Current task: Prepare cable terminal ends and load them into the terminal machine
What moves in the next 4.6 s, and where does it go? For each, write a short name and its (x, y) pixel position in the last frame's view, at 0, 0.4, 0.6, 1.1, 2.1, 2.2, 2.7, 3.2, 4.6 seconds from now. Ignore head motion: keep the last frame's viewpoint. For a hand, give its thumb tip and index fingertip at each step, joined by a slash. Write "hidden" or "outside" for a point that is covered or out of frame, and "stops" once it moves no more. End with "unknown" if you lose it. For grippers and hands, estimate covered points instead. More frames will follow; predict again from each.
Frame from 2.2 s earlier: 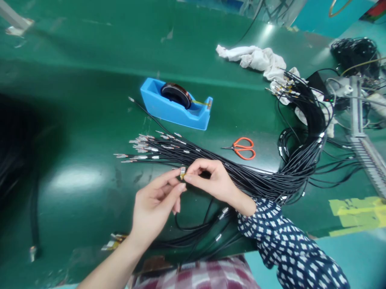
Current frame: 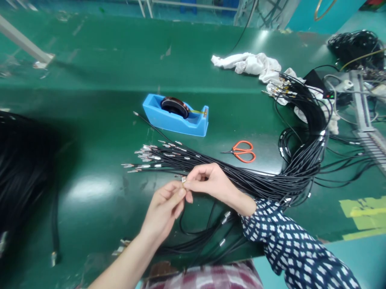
black cable with metal terminal: (180, 222) (181, 220) (181, 220) (183, 222) (183, 232) (182, 232) (181, 228) hidden hidden
black cable with metal terminal: hidden hidden hidden hidden hidden hidden hidden (113, 169) (218, 190)
left hand: (188, 186)/(186, 193) (189, 188)/(183, 192) (190, 190)/(185, 195) (189, 188)/(188, 195) (187, 192)/(183, 173) (184, 192)/(185, 174) (173, 205)/(176, 204) (131, 175)/(139, 170) (208, 187)/(211, 185)
right hand: (184, 186)/(185, 187) (182, 189)/(187, 188) (183, 192)/(188, 188) (183, 184)/(185, 185) (192, 177)/(192, 175) (193, 175)/(193, 176) (194, 171)/(191, 169) (188, 187)/(192, 189) (251, 150)/(242, 146)

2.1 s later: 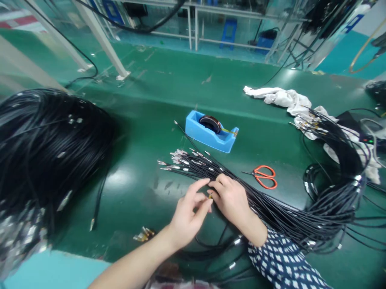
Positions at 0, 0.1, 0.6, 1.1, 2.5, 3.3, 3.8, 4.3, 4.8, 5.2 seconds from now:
orange-handled scissors: (262, 176) (262, 176) (262, 176) (262, 176) (258, 174) (243, 200) (244, 202) stops
black cable with metal terminal: hidden hidden hidden (162, 164) (239, 207) (220, 198) (219, 200) stops
left hand: (208, 201)/(208, 183) (206, 200)/(210, 183) (189, 211)/(191, 210) (175, 172)/(177, 169) (230, 201)/(232, 201) (218, 199)/(222, 198) (217, 201)/(222, 199) stops
right hand: (211, 189)/(211, 187) (212, 187)/(212, 188) (216, 183)/(213, 180) (209, 197)/(211, 199) (272, 177)/(263, 171) (239, 195)/(245, 194) (240, 196)/(248, 200) (242, 196)/(253, 204) (236, 202)/(251, 202) (235, 203)/(251, 202)

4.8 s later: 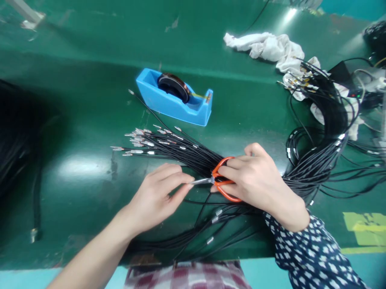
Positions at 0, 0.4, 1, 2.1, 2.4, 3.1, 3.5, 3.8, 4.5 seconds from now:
orange-handled scissors: (220, 181) (220, 181) (222, 186) (223, 188) (252, 144) (254, 147) stops
black cable with metal terminal: (192, 184) (192, 184) (194, 187) (192, 185) (172, 166) (162, 197) (161, 202) stops
left hand: (189, 183)/(194, 184) (188, 184)/(193, 184) (189, 188)/(197, 188) (189, 186)/(195, 186) (172, 174)/(173, 174) (170, 162)/(179, 163) (169, 164)/(178, 165) (169, 165)/(177, 166) (166, 162)/(176, 163)
right hand: (211, 182)/(229, 178) (210, 183)/(229, 179) (212, 187)/(232, 187) (211, 190)/(233, 186) (257, 141)/(256, 142) (207, 99)/(206, 103) (208, 100)/(209, 102) (213, 102)/(216, 105) (213, 104)/(214, 108)

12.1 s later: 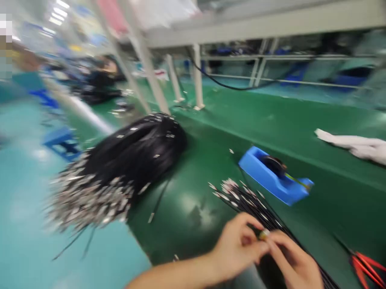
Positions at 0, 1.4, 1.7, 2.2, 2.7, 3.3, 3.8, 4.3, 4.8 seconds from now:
black cable with metal terminal: (263, 239) (254, 273) (254, 274) (251, 275) (256, 282) (256, 282) (206, 213) (205, 230) (205, 247)
black cable with metal terminal: hidden hidden hidden hidden hidden hidden (249, 231) (255, 234) (269, 280)
piece of amber tape: (262, 236) (261, 243) (262, 243) (259, 243) (259, 243) (255, 236) (235, 232) (217, 229) (200, 226)
left hand: (277, 248)/(264, 231) (265, 247)/(258, 249) (266, 248)/(259, 254) (264, 254)/(253, 250) (265, 254)/(261, 259) (259, 242)/(256, 248) (214, 218)/(208, 199) (226, 271)/(228, 269) outside
right hand: (264, 245)/(263, 249) (269, 244)/(265, 245) (270, 244)/(266, 246) (265, 246)/(266, 249) (265, 248)/(262, 240) (277, 231)/(267, 227) (256, 241)/(256, 235) (266, 238)/(264, 238) outside

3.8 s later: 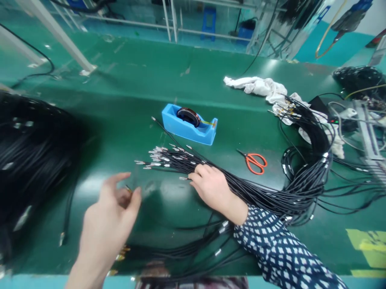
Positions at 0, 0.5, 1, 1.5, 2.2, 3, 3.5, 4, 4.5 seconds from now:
orange-handled scissors: (254, 162) (254, 162) (254, 162) (254, 162) (243, 210) (245, 222) (245, 223) (245, 219) (244, 220)
black cable with metal terminal: (130, 190) (138, 204) (146, 217) stops
black cable with metal terminal: (186, 179) (187, 178) (192, 203) (210, 199) (214, 214) (215, 221) stops
piece of amber tape: (166, 188) (149, 196) (132, 205) stops
left hand: (143, 190)/(132, 176) (168, 220)/(172, 217) (198, 206)/(202, 211) (212, 201)/(210, 204) (213, 218)/(214, 219) (213, 223)/(217, 226) stops
right hand: (192, 182)/(191, 179) (195, 176)/(195, 177) (197, 238)/(200, 234) (223, 178)/(220, 176) (241, 235)/(246, 207) (239, 236)/(257, 219) (238, 234)/(261, 222) (242, 217)/(261, 218) (234, 228)/(255, 219)

